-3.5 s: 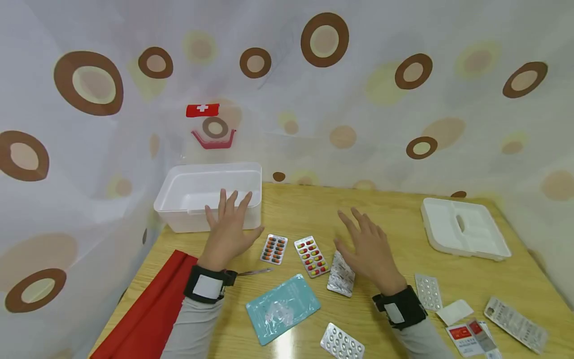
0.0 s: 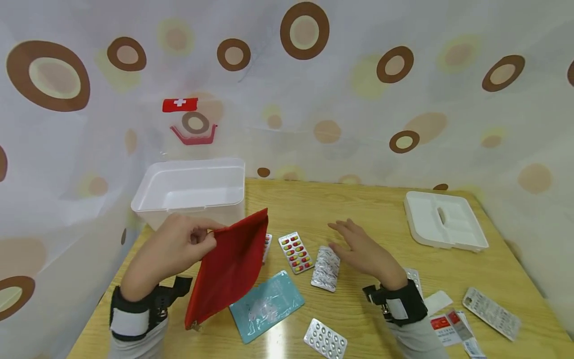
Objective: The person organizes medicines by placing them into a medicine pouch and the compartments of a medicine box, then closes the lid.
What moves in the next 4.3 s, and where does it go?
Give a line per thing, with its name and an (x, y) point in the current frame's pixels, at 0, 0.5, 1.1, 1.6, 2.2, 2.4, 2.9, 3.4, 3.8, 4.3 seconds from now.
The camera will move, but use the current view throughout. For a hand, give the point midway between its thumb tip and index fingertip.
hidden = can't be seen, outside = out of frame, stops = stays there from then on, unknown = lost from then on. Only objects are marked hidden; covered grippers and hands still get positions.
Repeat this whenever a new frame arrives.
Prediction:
red zippered pouch: (230, 265) (232, 256) (234, 256) (233, 259) (240, 257) (242, 258) (238, 262) (238, 268) (240, 264) (239, 261)
crinkled silver foil blister pack: (326, 268) (326, 268) (324, 268) (320, 270) (310, 269) (293, 271) (253, 264) (248, 267) (245, 271) (243, 266)
left hand: (228, 232) (230, 222) (232, 222) (234, 224) (237, 224) (241, 224) (249, 229) (250, 232) (244, 228) (241, 226)
right hand: (335, 232) (331, 240) (324, 259) (321, 262) (307, 263) (291, 268) (255, 266) (254, 268) (270, 269) (314, 300)

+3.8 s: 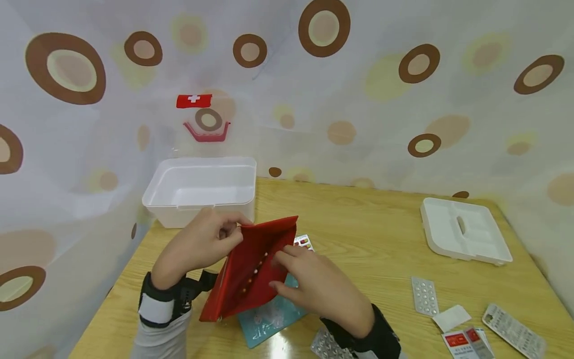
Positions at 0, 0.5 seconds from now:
right hand: (279, 273) (324, 307)

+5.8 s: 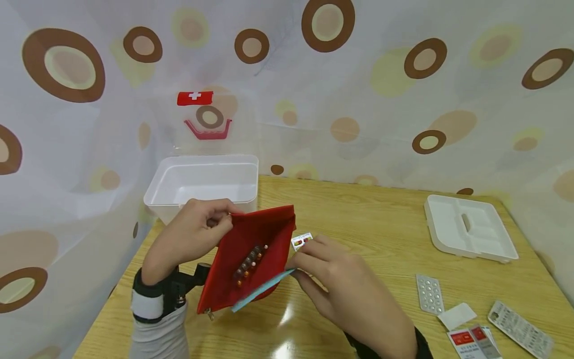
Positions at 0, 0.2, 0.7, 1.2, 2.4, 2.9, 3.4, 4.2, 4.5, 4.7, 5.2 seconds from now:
teal plastic packet: (264, 289) (258, 276) (247, 282) (247, 276) (241, 265) (235, 257) (237, 258) (240, 259) (246, 261) (247, 262) (244, 266)
blister pack of red and yellow capsules: (302, 242) (302, 242) (302, 242) (302, 242) (302, 242) (306, 253) (305, 252) (303, 256) (279, 277) (266, 280) (246, 289)
left hand: (246, 216) (249, 219) (254, 222) (256, 224) (243, 214) (237, 210) (239, 212) (243, 213) (250, 216) (253, 217) (252, 224)
right hand: (293, 272) (285, 258) (272, 256) (274, 258) (314, 232) (313, 245) (320, 256) (320, 243) (296, 255) (281, 264) (268, 272)

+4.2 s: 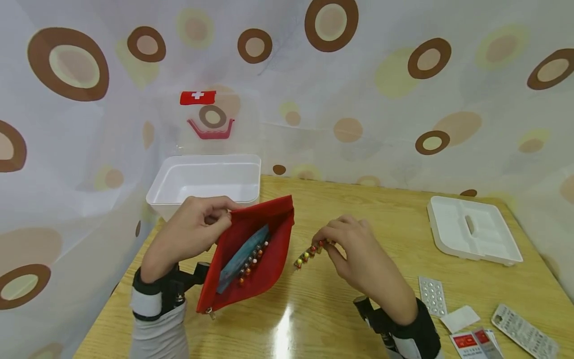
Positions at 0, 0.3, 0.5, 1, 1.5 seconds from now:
red zippered pouch: (248, 253) (253, 256) (254, 259) (251, 266) (241, 260)
blister pack of red and yellow capsules: (309, 255) (282, 275) (270, 278) (250, 288) (250, 274)
left hand: (246, 213) (252, 216) (255, 217) (255, 224) (240, 216)
right hand: (323, 244) (298, 255) (283, 264) (270, 273) (280, 256)

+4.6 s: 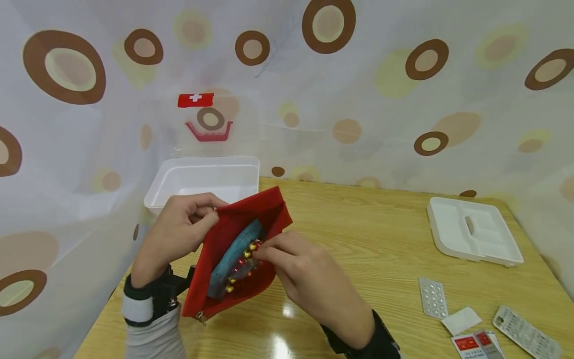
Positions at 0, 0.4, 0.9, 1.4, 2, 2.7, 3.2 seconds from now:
red zippered pouch: (237, 252) (239, 256) (238, 255) (224, 245) (228, 242) stops
teal plastic packet: (234, 255) (235, 258) (233, 258) (218, 252) (221, 250) stops
blister pack of red and yellow capsules: (243, 265) (242, 266) (240, 265) (231, 256) stops
blister pack of orange and dark capsules: (245, 267) (248, 281) (249, 276) (241, 260) stops
metal tweezers: (270, 271) (270, 271) (270, 271) (270, 271) (267, 270) (268, 275) (284, 265)
left hand: (233, 213) (241, 214) (235, 213) (212, 201) (217, 203) stops
right hand: (268, 257) (259, 272) (265, 262) (295, 230) (279, 262) (286, 267) (301, 250)

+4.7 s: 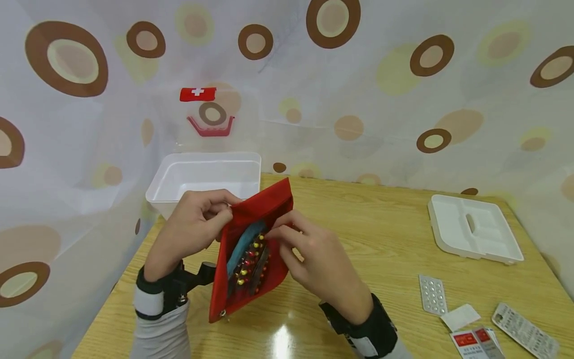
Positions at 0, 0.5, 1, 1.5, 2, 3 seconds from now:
red zippered pouch: (251, 249) (257, 231) (260, 246) (282, 237) (284, 225) (271, 239)
teal plastic packet: (243, 246) (247, 233) (256, 231) (271, 221) (286, 211) hidden
blister pack of red and yellow capsules: (250, 259) (257, 240) (263, 239) (277, 228) (293, 217) hidden
blister pack of orange and dark capsules: (260, 271) (271, 238) hidden hidden hidden hidden
left hand: (246, 209) (243, 196) (263, 200) (289, 228) (278, 240) (241, 231)
right hand: (280, 241) (253, 293) (268, 276) (290, 246) (291, 236) (334, 208)

